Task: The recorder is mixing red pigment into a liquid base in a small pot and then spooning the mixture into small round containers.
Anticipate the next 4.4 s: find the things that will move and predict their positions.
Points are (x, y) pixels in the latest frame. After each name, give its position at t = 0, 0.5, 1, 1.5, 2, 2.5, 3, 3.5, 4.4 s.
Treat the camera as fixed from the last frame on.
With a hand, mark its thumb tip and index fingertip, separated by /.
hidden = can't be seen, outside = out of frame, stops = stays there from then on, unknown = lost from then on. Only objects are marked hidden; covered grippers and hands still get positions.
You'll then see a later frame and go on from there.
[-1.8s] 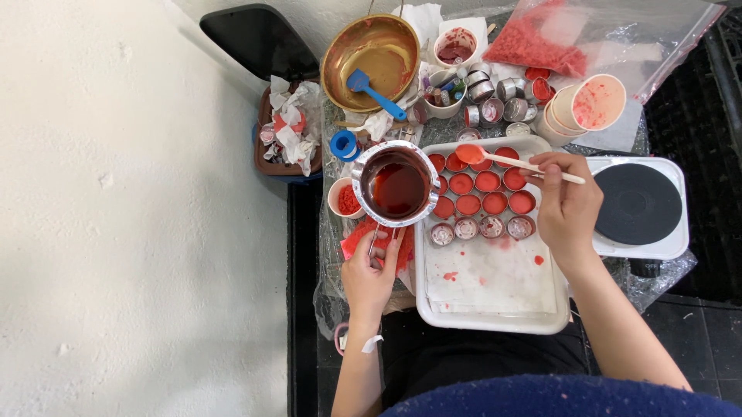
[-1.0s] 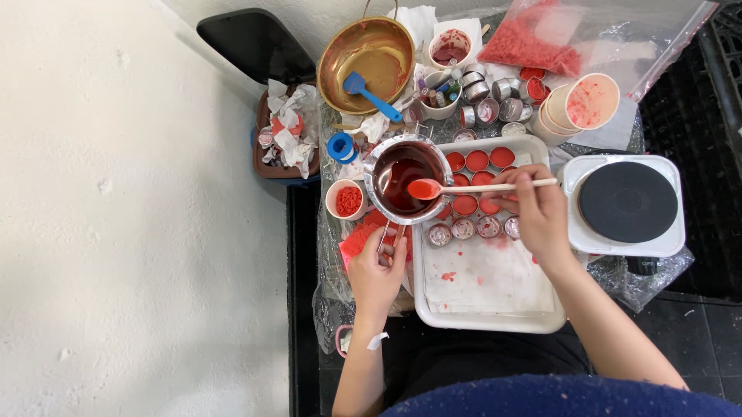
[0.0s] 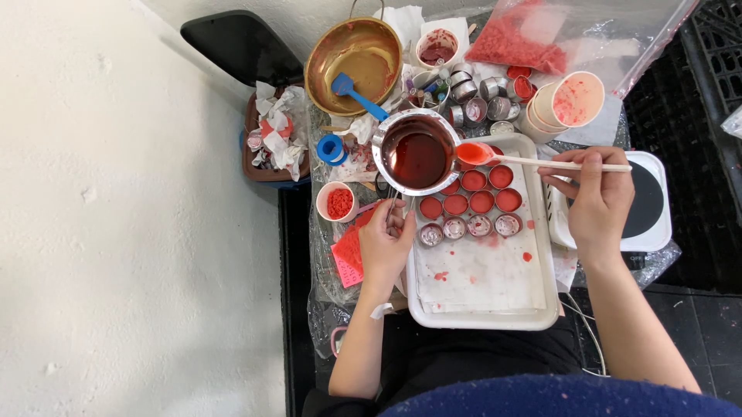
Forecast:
small steel melting pot: (416, 152) (418, 148) (417, 150) (407, 166) (407, 174) (418, 171) (424, 158) (409, 168) (390, 184)
long white plastic spoon with red-stained bowl: (541, 163) (551, 161) (540, 160) (518, 164) (523, 171) (498, 176) (562, 158) (568, 164) (560, 169)
left hand: (413, 214)/(405, 208) (415, 211)/(407, 204) (412, 214)/(405, 206) (403, 229)/(398, 222) (403, 237)/(397, 229) (412, 235)/(402, 224) (419, 222)/(413, 212) (407, 232)/(400, 224) (393, 246)/(387, 237)
right hand: (595, 152)/(580, 158) (598, 150)/(585, 156) (579, 152)/(567, 156) (549, 162)/(543, 164) (575, 160)/(562, 164) (539, 163)/(527, 169) (619, 147)/(603, 154) (608, 158)/(595, 166) (598, 172)/(588, 176)

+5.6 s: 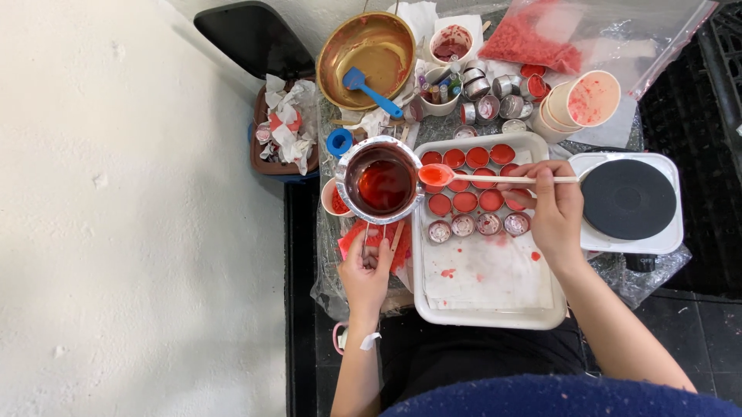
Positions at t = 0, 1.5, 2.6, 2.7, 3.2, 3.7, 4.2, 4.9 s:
small steel melting pot: (380, 180) (374, 176) (382, 169) (384, 169) (392, 169) (391, 169) (393, 169) (412, 158)
long white plastic spoon with red-stained bowl: (499, 178) (463, 180) (491, 175) (495, 175) (487, 174) (480, 177) (488, 172) (478, 167)
left hand: (387, 243)/(380, 233) (379, 239)/(369, 229) (388, 230)/(374, 217) (390, 231)/(375, 217) (397, 230)/(387, 218) (398, 229)/(386, 217) (397, 230)/(384, 217) (411, 223)/(404, 211)
right hand: (544, 169)/(532, 175) (497, 179)/(491, 182) (529, 165)/(519, 168) (533, 166)/(522, 169) (523, 164)/(513, 167) (507, 174)/(503, 172) (519, 168)/(513, 169) (499, 169)/(495, 164)

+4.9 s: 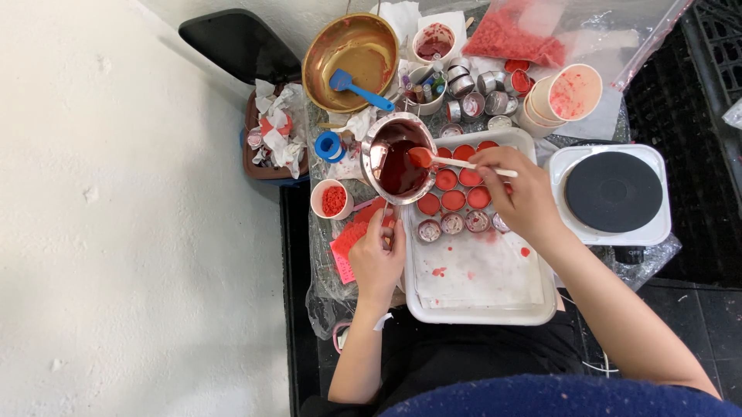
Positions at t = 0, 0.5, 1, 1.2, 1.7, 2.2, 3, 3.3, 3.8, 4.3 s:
small steel melting pot: (398, 159) (400, 156) (404, 161) (405, 160) (406, 160) (408, 159) (426, 155) (436, 152) stops
long white plastic spoon with red-stained bowl: (463, 164) (486, 159) (512, 168) (512, 170) (508, 172) (501, 168) (510, 163) (502, 167) (534, 173) (542, 176)
left hand: (400, 223)/(392, 212) (401, 221)/(393, 211) (402, 226)/(394, 215) (402, 226)/(393, 214) (402, 225)/(393, 214) (403, 225)/(393, 212) (417, 222)/(405, 207) (425, 221)/(413, 206) stops
right hand: (483, 166)/(478, 161) (525, 149)/(513, 153) (550, 161)/(536, 164) (550, 165)/(536, 167) (538, 175)/(526, 169) (531, 170)/(519, 166) (537, 165)/(528, 162) (530, 164)/(519, 163) (572, 172)/(557, 171) (574, 182)/(563, 176)

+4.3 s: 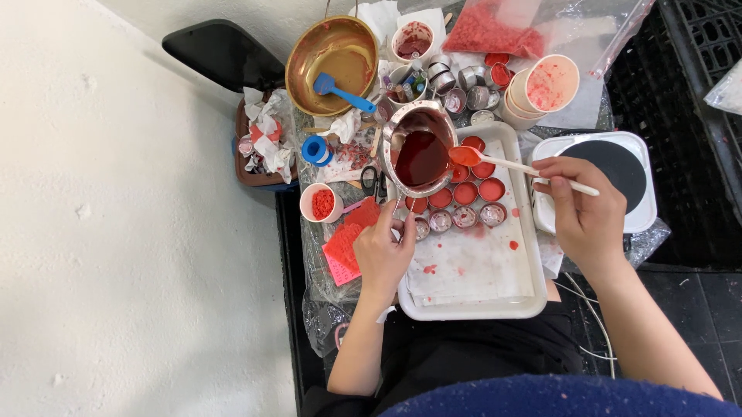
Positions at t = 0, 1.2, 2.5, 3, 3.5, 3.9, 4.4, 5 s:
small steel melting pot: (419, 148) (420, 147) (446, 136) (451, 137) (456, 138) (457, 138) (456, 138) (428, 139)
long white plastic spoon with red-stained bowl: (524, 169) (503, 164) (515, 163) (560, 165) (568, 174) (565, 175) (563, 174) (545, 173)
left hand: (411, 216)/(399, 203) (411, 215)/(402, 203) (430, 206)/(422, 193) (434, 203)/(423, 189) (437, 204)/(428, 189) (438, 204)/(428, 188) (436, 204)/(427, 189) (417, 211)/(406, 196)
right hand: (556, 173)/(544, 168) (530, 170)/(522, 166) (547, 157)/(536, 155) (601, 160)/(585, 161) (601, 179)/(593, 172) (598, 182)/(590, 174) (594, 180)/(586, 172) (585, 181)/(578, 177)

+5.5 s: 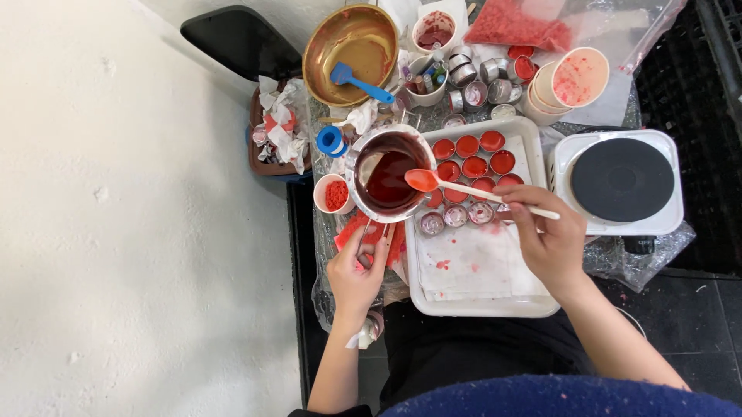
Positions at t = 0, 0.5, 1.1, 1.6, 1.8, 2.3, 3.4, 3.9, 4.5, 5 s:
small steel melting pot: (391, 173) (392, 182) (438, 172) (446, 160) (452, 161) (448, 162) (447, 161) (450, 160) (453, 161) (448, 156)
long white plastic spoon with red-stained bowl: (481, 195) (485, 193) (499, 200) (556, 195) (560, 199) (558, 200) (553, 197) (556, 198) (558, 196) (556, 191)
left hand: (383, 240)/(373, 229) (385, 249)/(377, 238) (424, 238)/(416, 224) (431, 225)/(421, 212) (434, 225)/(426, 212) (428, 229)/(421, 215) (426, 229)/(416, 214) (428, 229)/(418, 214) (428, 229)/(420, 214) (427, 222)/(419, 209)
right hand: (512, 200)/(506, 194) (522, 195)/(514, 188) (522, 209)/(517, 202) (601, 201)/(589, 197) (602, 208)/(590, 204) (597, 211)/(585, 209) (594, 210)/(582, 204) (598, 213)/(583, 206) (601, 212)/(586, 206) (604, 209)/(582, 202)

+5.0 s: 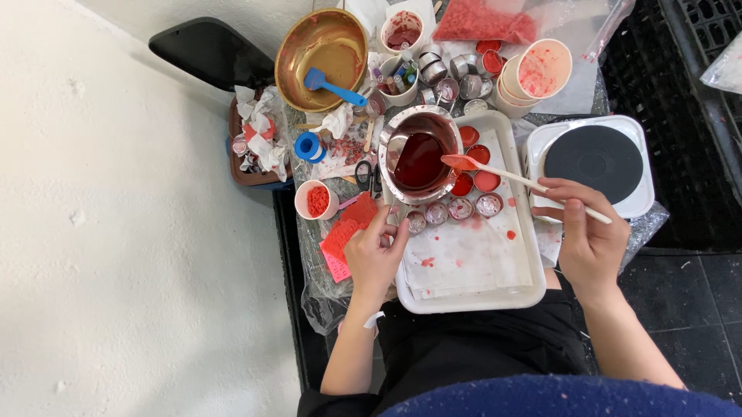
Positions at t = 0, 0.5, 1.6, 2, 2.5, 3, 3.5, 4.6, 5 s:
small steel melting pot: (421, 154) (437, 155) (457, 153) (456, 151) (453, 152) (447, 151) (401, 158) (402, 167) (401, 168)
long white plastic spoon with red-stained bowl: (526, 182) (539, 183) (551, 186) (551, 186) (550, 185) (546, 183) (514, 185) (503, 188) (502, 188)
left hand: (405, 222)/(397, 210) (415, 223)/(403, 209) (434, 220)/(423, 204) (431, 219)/(421, 202) (430, 220)/(420, 204) (425, 220)/(415, 203) (391, 227)/(381, 213) stops
right hand: (572, 196)/(552, 190) (586, 198)/(567, 191) (592, 201)/(573, 194) (592, 200)/(573, 193) (593, 200)/(574, 193) (595, 200)/(574, 192) (564, 201)/(541, 193) (547, 202)/(528, 194) (544, 202)/(525, 194)

